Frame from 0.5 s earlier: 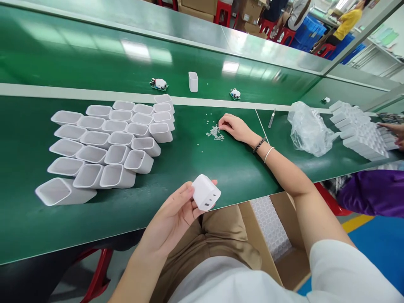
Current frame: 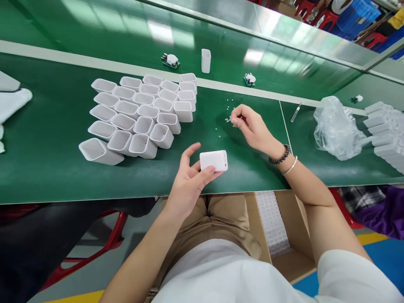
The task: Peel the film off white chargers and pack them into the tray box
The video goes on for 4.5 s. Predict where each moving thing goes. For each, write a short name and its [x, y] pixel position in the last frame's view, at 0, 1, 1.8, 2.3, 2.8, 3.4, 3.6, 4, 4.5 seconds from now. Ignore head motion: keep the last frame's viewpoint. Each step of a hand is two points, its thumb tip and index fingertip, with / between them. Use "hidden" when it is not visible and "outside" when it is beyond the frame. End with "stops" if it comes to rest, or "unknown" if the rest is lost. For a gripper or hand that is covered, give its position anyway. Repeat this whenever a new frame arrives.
white charger shell: [213, 161] [198, 158] [190, 159] [187, 155] [188, 156] [196, 155] [194, 155] stops
left hand: [216, 166]/[203, 149] [218, 164]/[208, 154] [221, 165]/[210, 154] [213, 166]/[207, 155] [213, 164]/[206, 155] [212, 163]/[205, 156] [210, 165]/[206, 158] [208, 170]/[200, 165] [208, 171]/[197, 165]
right hand: [233, 119]/[235, 125] [217, 155]/[216, 161] [219, 151]/[218, 155] [210, 154]/[215, 155] [208, 157]/[214, 156] [210, 159]/[216, 162] [210, 163]/[215, 165] [208, 170]/[214, 171] [208, 167]/[214, 169]

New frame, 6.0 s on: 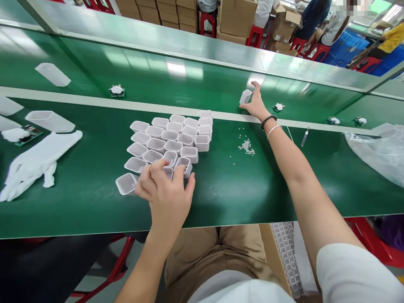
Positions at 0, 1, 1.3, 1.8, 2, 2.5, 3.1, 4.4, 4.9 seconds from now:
white charger shell: [246, 98] [223, 103] [223, 103] [223, 103] [223, 103] [223, 103] [223, 103] hidden hidden
white charger shell: [183, 167] [219, 184] [216, 183] [199, 183] [200, 185] [209, 191] [211, 195] [216, 190] [216, 190]
left hand: [190, 177]/[186, 172] [224, 194]/[219, 178] [221, 189]/[212, 175] [196, 182]/[202, 176] [197, 185]/[200, 173] [209, 193]/[202, 186] [207, 186]/[215, 185] [224, 187]/[215, 185] [224, 186]/[215, 184]
right hand: [240, 106]/[248, 86] [236, 162]/[235, 167] [238, 161]/[236, 167] [230, 197]/[229, 199] [230, 197]/[230, 201] [233, 194]/[231, 201] [229, 186]/[232, 184] [237, 203]/[230, 211] [233, 200]/[230, 207]

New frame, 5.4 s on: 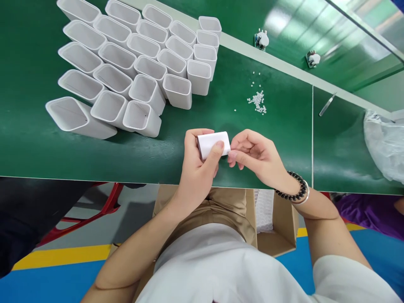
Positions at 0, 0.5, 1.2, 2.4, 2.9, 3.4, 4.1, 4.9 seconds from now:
white charger shell: [213, 145] [216, 148] [212, 151] [210, 159] [239, 100] [262, 59] [283, 22] [283, 22]
white charger shell: [141, 119] [141, 119] [141, 119] [141, 119] [141, 119] [141, 119] [145, 119] [209, 141]
left hand: [223, 142]/[212, 139] [223, 147]/[210, 142] [223, 162]/[211, 144] [219, 158]/[204, 147] [214, 150]/[198, 118] [219, 154]/[220, 144] [159, 129]/[149, 115] [202, 141]/[199, 123]
right hand: [228, 157]/[234, 153] [222, 160]/[231, 158] [225, 162]/[227, 170] [216, 166]/[208, 139] [243, 119]/[232, 99] unknown

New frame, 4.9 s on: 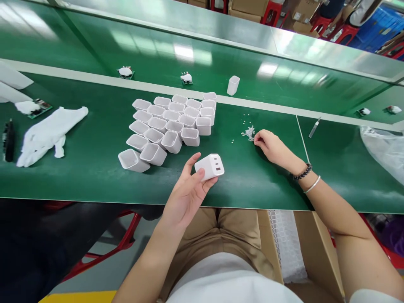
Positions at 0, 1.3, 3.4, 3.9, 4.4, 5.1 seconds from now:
white charger shell: [210, 167] [220, 169] hidden hidden hidden [240, 191]
left hand: [205, 167]/[203, 156] [230, 177]/[223, 164] unknown
right hand: [258, 141]/[257, 145] [240, 171]/[230, 176] unknown

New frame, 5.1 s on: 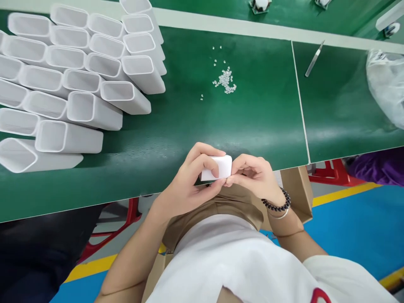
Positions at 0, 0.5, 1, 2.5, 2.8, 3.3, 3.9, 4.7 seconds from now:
white charger shell: [217, 167] [216, 164] [215, 162] [212, 158] [211, 158] [213, 165] [214, 178] [204, 166]
left hand: [220, 179]/[217, 179] [218, 174]/[219, 173] [218, 171]/[218, 170] [222, 162]/[217, 161] [221, 163]/[217, 159] [219, 175]/[214, 173] [223, 189]/[212, 189] [215, 173]/[202, 171]
right hand: [227, 186]/[232, 178] [222, 186]/[232, 175] [226, 177]/[233, 174] [222, 167]/[231, 168] [222, 167]/[231, 168] [226, 175]/[230, 176] [228, 191]/[231, 192] [221, 170]/[223, 178]

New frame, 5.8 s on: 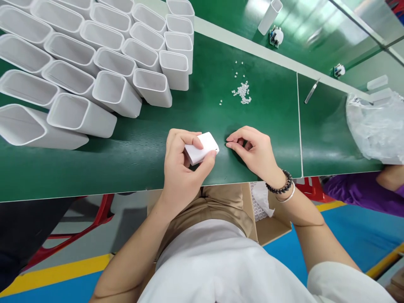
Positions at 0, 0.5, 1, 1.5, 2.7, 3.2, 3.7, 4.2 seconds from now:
white charger shell: [201, 148] [202, 148] [205, 149] [205, 149] [207, 150] [207, 152] [207, 153] [211, 156]
left hand: [212, 152]/[202, 151] [213, 154]/[204, 150] [217, 153]/[207, 147] [215, 154]/[207, 148] [216, 155]/[209, 151] [220, 160]/[210, 153] [218, 160]/[211, 154] [220, 166]/[213, 161]
right hand: [229, 142]/[227, 144] [231, 140]/[226, 145] [228, 153]/[220, 155] [227, 153]/[219, 156] [220, 154]/[224, 148] [219, 157]/[225, 153] [219, 158]/[225, 153] [219, 171]/[229, 161]

